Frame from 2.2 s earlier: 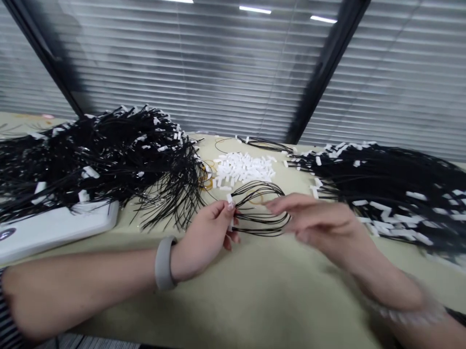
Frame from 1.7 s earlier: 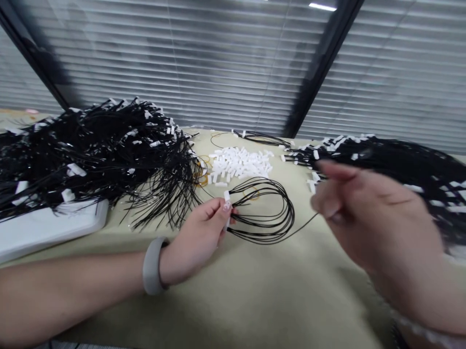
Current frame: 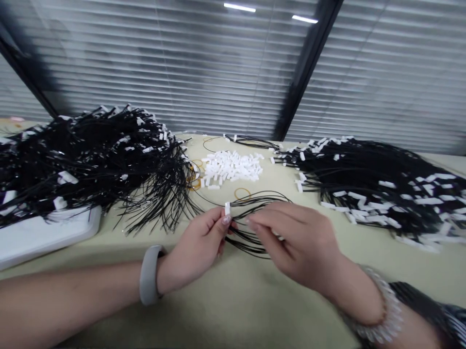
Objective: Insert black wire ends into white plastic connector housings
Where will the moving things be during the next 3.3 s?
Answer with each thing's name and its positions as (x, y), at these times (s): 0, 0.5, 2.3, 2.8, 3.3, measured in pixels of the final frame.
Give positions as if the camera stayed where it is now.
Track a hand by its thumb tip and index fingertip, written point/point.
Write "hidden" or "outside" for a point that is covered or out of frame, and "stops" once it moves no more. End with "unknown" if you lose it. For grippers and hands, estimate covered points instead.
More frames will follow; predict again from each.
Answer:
black wire harness with white connectors: (251, 223) (296, 202) hidden hidden hidden
black wire harness with white connectors: hidden hidden hidden (165, 105) (232, 176)
left hand: (233, 214)/(230, 234) (241, 243)/(242, 242) (195, 158)/(194, 153) (161, 20)/(157, 32) (331, 34)/(306, 60)
right hand: (255, 223)/(247, 223) (350, 153)/(356, 145) (393, 161)/(413, 151) (393, 164)/(403, 156) (281, 174)/(311, 124)

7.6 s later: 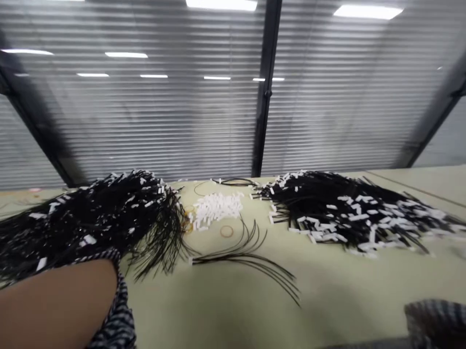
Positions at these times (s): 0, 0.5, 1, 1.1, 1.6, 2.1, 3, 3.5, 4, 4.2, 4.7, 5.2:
black wire harness with white connectors: (240, 255) (240, 255) (250, 253) (254, 255) (259, 253) (257, 251) (259, 253) (252, 251) (238, 258) (257, 255) (244, 259) (258, 256)
small white connector housing: hidden hidden hidden hidden hidden (224, 223) (226, 219) (212, 226) (209, 235) (210, 236) (211, 243) (207, 234)

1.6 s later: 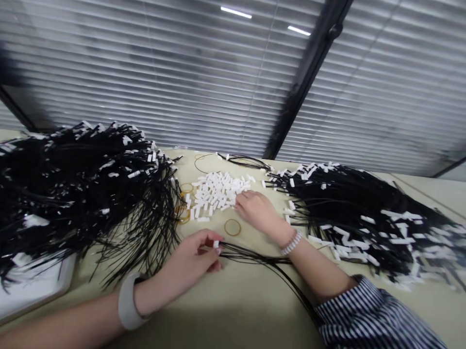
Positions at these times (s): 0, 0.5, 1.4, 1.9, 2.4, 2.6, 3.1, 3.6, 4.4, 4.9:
black wire harness with white connectors: (266, 261) (264, 258) (267, 261) (258, 257) (240, 262) (265, 266) (248, 266) (271, 276) (259, 298) (259, 301)
small white connector housing: hidden (232, 226) (235, 220) (218, 235) (211, 244) (212, 246) (213, 257) (209, 244) (215, 257) (216, 259)
left hand: (224, 246)/(224, 244) (222, 251)/(221, 251) (221, 254)/(221, 251) (221, 252)/(219, 252) (219, 254)/(219, 259) (218, 254)/(216, 262) (215, 258)/(216, 264) (217, 255)/(207, 266) (224, 271)/(222, 274) (224, 274)/(222, 279)
right hand: (236, 208)/(239, 205) (242, 205)/(240, 207) (232, 223)/(227, 218) (215, 228)/(218, 229) (211, 241)/(213, 242) (225, 255)/(229, 256) (248, 245)/(247, 255) (297, 193)/(294, 180) (256, 254)/(253, 261) (248, 257)/(246, 262)

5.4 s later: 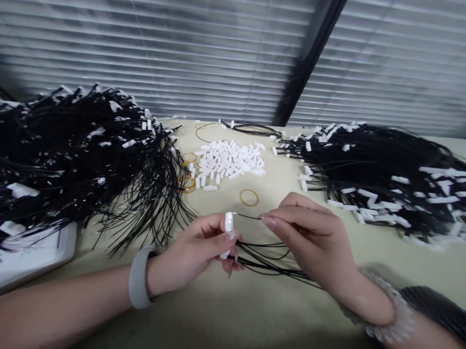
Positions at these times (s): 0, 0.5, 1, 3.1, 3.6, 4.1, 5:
black wire harness with white connectors: (277, 264) (276, 264) (275, 283) (314, 298) (317, 287) (275, 229) (263, 231)
small white connector housing: (229, 222) (229, 222) (235, 235) hidden (242, 248) (223, 218) (212, 202)
left hand: (241, 235)/(239, 241) (241, 234)/(235, 243) (248, 248)/(236, 264) (240, 278)/(240, 278) (247, 256)/(231, 267) (237, 230)/(226, 242) (223, 208)/(226, 216)
right hand: (267, 222)/(261, 222) (265, 222)/(258, 224) (261, 226)/(254, 233) unknown

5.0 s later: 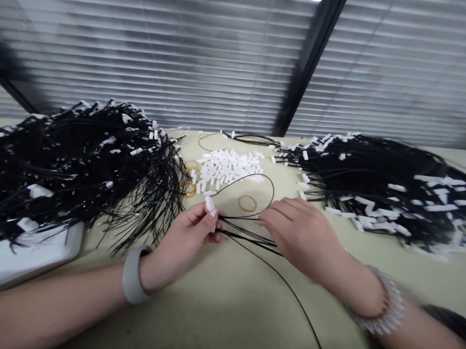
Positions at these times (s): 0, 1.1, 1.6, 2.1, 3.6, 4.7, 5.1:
black wire harness with white connectors: (258, 233) (272, 239) (266, 252) (261, 261) (277, 253) (262, 241) (270, 233)
small white connector housing: (210, 204) (211, 206) (219, 216) (224, 225) (225, 220) (219, 212) (215, 208)
left hand: (220, 210)/(223, 218) (221, 213)/(222, 219) (229, 226)/(225, 239) (235, 239)/(226, 251) (234, 235)/(232, 241) (231, 221)/(230, 228) (227, 215)/(228, 222)
right hand: (263, 219)/(265, 224) (319, 189)/(309, 184) (263, 220)/(261, 226) (249, 219)/(253, 231) (287, 192)/(291, 196) (288, 224)/(285, 238) (403, 164)/(383, 140)

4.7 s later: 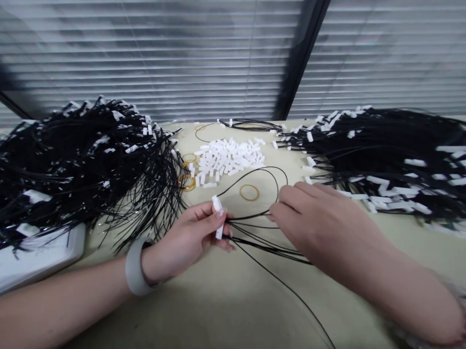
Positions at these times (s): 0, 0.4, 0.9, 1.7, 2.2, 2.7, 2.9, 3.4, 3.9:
black wire harness with white connectors: (266, 231) (272, 223) (273, 250) (270, 266) (270, 274) (253, 231) (254, 227) (254, 227) (259, 223)
small white connector housing: (217, 204) (213, 200) (225, 214) (227, 221) (224, 219) (218, 204) stops
left hand: (231, 213)/(230, 220) (226, 207)/(228, 213) (235, 227)/(235, 234) (238, 236)/(236, 247) (238, 233)/(233, 243) (231, 212)/(231, 220) (231, 210)/(233, 218) (233, 215)/(233, 222) (232, 212)/(231, 219)
right hand: (294, 212)/(291, 226) (434, 128)/(409, 99) (267, 213)/(262, 218) (257, 217)/(251, 222) (248, 222)/(243, 225) (260, 237)/(275, 248) (255, 232)/(265, 244) (253, 229)/(266, 248) (286, 219)/(306, 236)

